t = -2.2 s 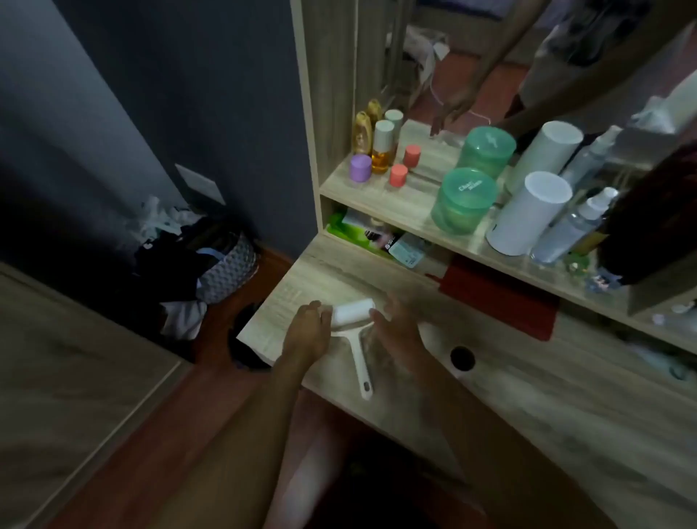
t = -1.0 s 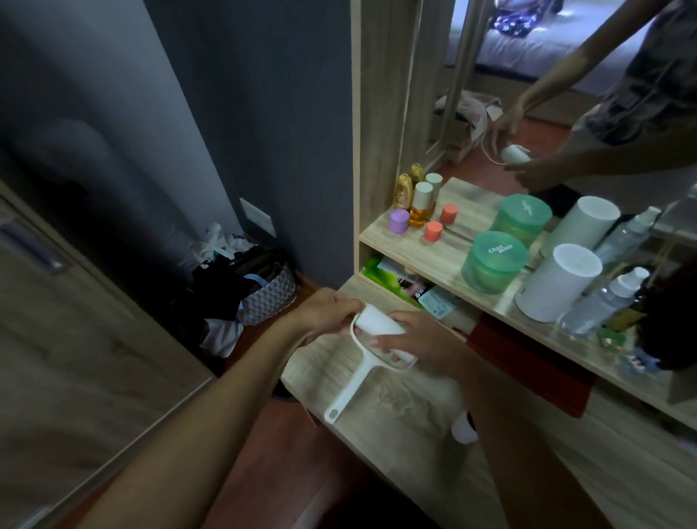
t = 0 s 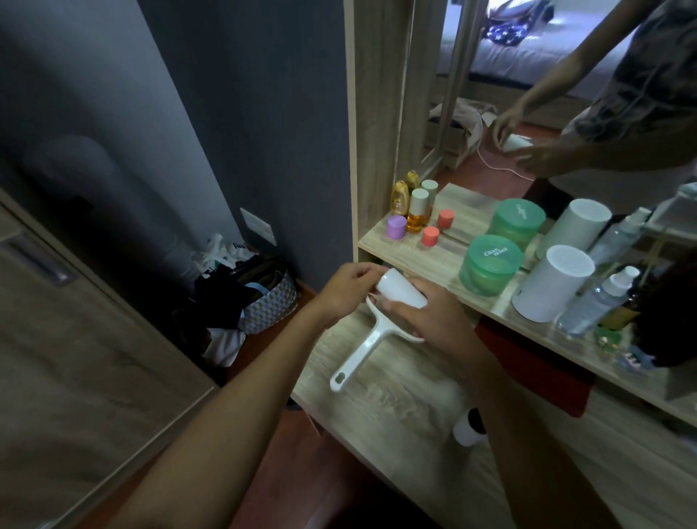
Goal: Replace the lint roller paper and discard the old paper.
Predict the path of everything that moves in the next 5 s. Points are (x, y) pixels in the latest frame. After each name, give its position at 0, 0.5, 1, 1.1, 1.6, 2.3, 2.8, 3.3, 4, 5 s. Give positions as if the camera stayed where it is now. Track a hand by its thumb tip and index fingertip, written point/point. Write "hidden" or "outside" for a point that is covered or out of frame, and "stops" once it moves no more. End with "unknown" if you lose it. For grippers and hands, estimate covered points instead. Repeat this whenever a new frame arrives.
white lint roller handle: (378, 333) (375, 337) (362, 329) (362, 331) (380, 366) (401, 372) stops
old white paper roll: (402, 290) (400, 302) (406, 289) (404, 283) (452, 296) (446, 327) (393, 323) (401, 329) (384, 346) (321, 351)
round white end cap: hidden hidden hidden hidden hidden hidden (377, 353) (340, 365) hidden (346, 367)
round white end cap: hidden hidden hidden hidden hidden hidden (406, 301) hidden hidden (370, 384)
left hand: (381, 273)/(397, 277) (381, 275)/(397, 284) (372, 272)/(385, 277) (374, 273)/(380, 275) (378, 325)/(385, 335) (372, 331)/(351, 338) (369, 317)/(395, 329) (344, 370)/(351, 365) (346, 318)/(351, 318) (316, 339)/(307, 336)
right hand: (379, 300)/(392, 288) (384, 310)/(393, 296) (394, 279)/(400, 285) (393, 273)/(401, 279) (436, 280)/(443, 287) (436, 308)/(434, 321) (379, 318)/(404, 304) (390, 325)/(405, 318) (387, 337)/(381, 340) (372, 381)/(367, 387)

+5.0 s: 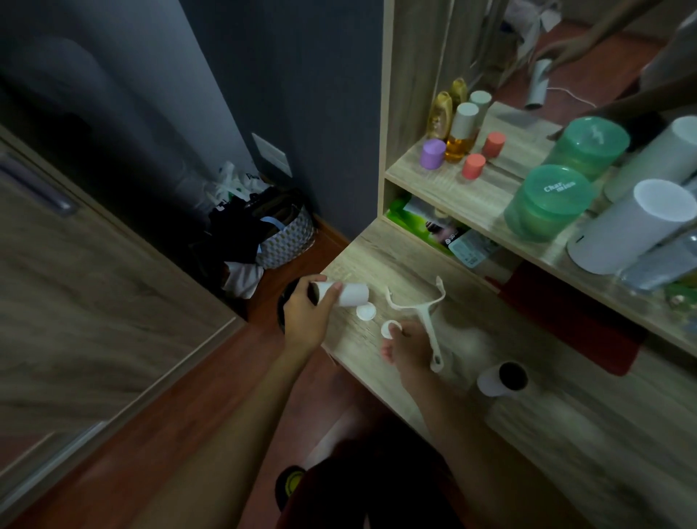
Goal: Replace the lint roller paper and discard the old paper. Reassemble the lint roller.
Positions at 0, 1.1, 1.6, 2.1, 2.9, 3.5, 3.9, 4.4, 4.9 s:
old white paper roll: (340, 293) (249, 246) (284, 291) (303, 317) (320, 319) stops
left hand: (336, 283)/(325, 279) (209, 237)/(211, 221) unknown
right hand: (394, 327)/(389, 333) (264, 229)/(275, 226) (269, 284)/(286, 282) (307, 311)/(328, 307) (307, 314)/(331, 313) (238, 209)/(277, 200) (284, 217)/(326, 195) (443, 315)/(476, 292) (473, 379)/(490, 360)

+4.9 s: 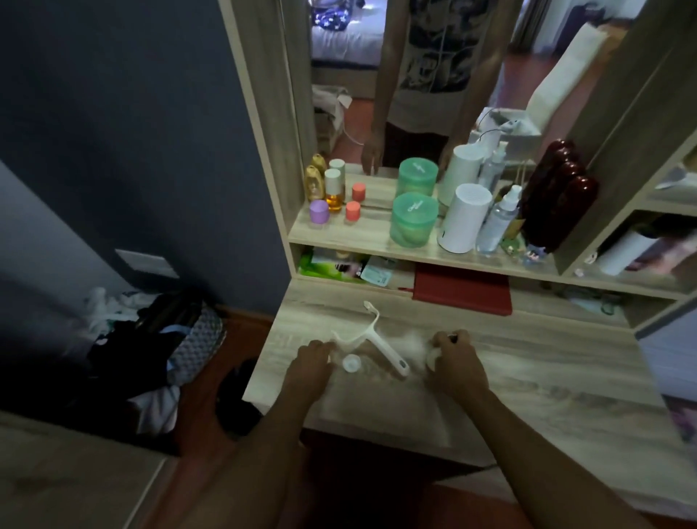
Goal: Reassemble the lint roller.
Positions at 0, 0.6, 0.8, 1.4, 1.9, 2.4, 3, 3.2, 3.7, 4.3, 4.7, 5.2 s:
new white paper roll: (441, 351) (367, 346) (358, 349) (298, 342) (299, 336) (295, 332) (293, 339) (288, 342) (291, 345) (294, 327) (283, 327) (291, 316)
round white end cap: (317, 362) (313, 364) (304, 370) (289, 357) (275, 345) hidden hidden hidden hidden hidden hidden hidden
round white end cap: (352, 363) (352, 363) (352, 363) hidden hidden hidden hidden (349, 363) (333, 342) (310, 337) (293, 333) (294, 336)
left hand: (330, 362)/(332, 342) (310, 368)/(309, 359) (308, 371)/(294, 353) (267, 332)/(281, 330) (258, 322)/(287, 324) (260, 319)/(284, 317) (264, 334)/(274, 328) (258, 337)/(272, 332) (262, 332)/(266, 341) (269, 318)/(270, 332) (260, 298)/(271, 316) (286, 294)/(295, 301)
right hand: (431, 366)/(434, 345) (370, 351)/(367, 337) (362, 353)/(358, 337) (289, 345)/(295, 329) (291, 339)/(301, 322) (289, 337)/(295, 317) (339, 349)/(337, 346) (353, 376)/(347, 364) (327, 350)/(324, 332) (317, 332)/(313, 294) (298, 329)/(297, 318) (343, 304)/(343, 293)

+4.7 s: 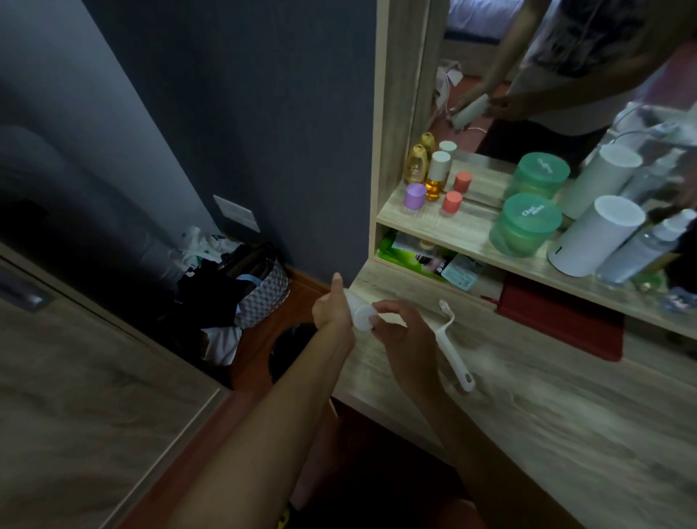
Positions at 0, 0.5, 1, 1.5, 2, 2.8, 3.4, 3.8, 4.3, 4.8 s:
white lint roller handle: (444, 342) (444, 342) (430, 331) (395, 304) (387, 306) (265, 355) (326, 380) (406, 315) (471, 299) (508, 288)
new white paper roll: (357, 310) (366, 300) (363, 303) (366, 293) (366, 291) (349, 286) (353, 304) (370, 270) (384, 269) (406, 262)
left hand: (339, 275)/(346, 295) (367, 277)/(372, 286) (364, 280)/(370, 286) (368, 269)/(379, 274) (366, 267)/(377, 261) (344, 262)/(360, 253) (357, 278)/(370, 269) (375, 247)/(384, 236) (387, 244)/(397, 231) (385, 212)/(416, 228)
right hand: (374, 317)/(375, 306) (426, 303)/(426, 290) (417, 346)/(426, 326) (377, 336)/(399, 301) (374, 330)/(396, 299) (344, 332)/(378, 298) (390, 272)/(374, 279) (412, 241)/(396, 251) (418, 235)/(405, 254) (433, 232)/(420, 242)

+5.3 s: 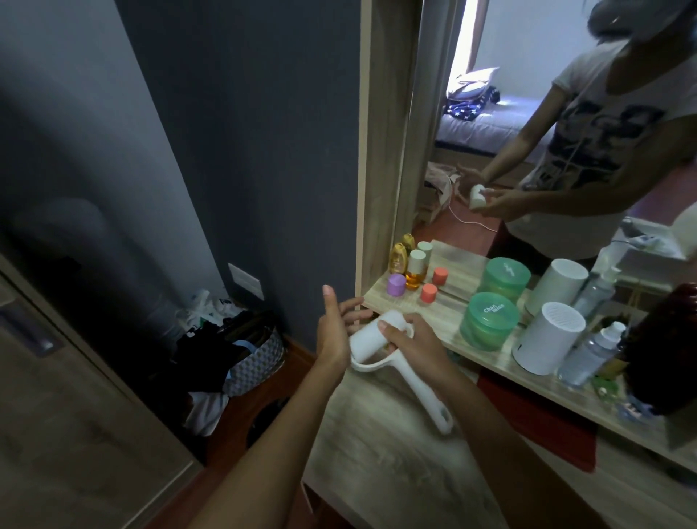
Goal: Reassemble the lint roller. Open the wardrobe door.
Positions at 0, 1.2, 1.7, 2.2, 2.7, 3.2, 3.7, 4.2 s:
white lint roller handle: (400, 363) (373, 306) (236, 272) (78, 241) (45, 258) (16, 265) outside outside
new white paper roll: (376, 336) (355, 275) (212, 243) (38, 216) (12, 233) outside outside outside
wooden sliding wardrobe door: (65, 420) (65, 420) (65, 420) (65, 420) outside outside outside outside
left hand: (331, 286)/(369, 304) (306, 258)/(335, 273) (126, 278)/(116, 255) outside outside outside outside outside
right hand: (381, 322)/(390, 318) (367, 326)/(370, 311) (227, 284)/(238, 281) (71, 256)/(86, 271) (30, 268)/(45, 283) (5, 276)/(22, 289) outside outside

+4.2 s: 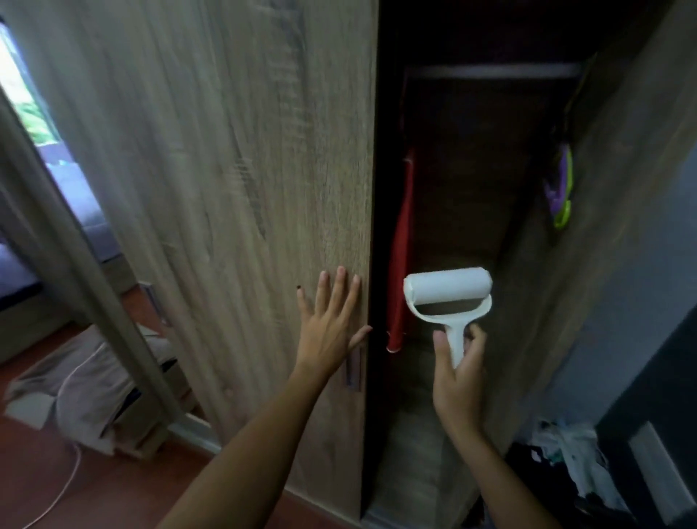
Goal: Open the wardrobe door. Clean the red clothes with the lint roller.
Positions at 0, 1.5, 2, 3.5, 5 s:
white lint roller handle: (455, 329) (287, 283) (308, 274) (361, 212) (354, 260)
new white paper roll: (448, 286) (271, 261) (290, 246) (349, 183) (346, 233)
wooden sliding wardrobe door: (240, 262) (112, 238) (103, 167) stops
red polo shirt on a pink hanger: (400, 256) (400, 256) (400, 256) (347, 264) (333, 250)
left hand: (371, 325)/(347, 273) (224, 289)/(202, 244) (235, 282)/(204, 243) (270, 226)/(262, 230) (253, 224)/(248, 235)
right hand: (437, 334)/(450, 322) (278, 287)/(287, 285) (299, 278)/(307, 275) (354, 213)/(357, 217) (348, 264)/(356, 262)

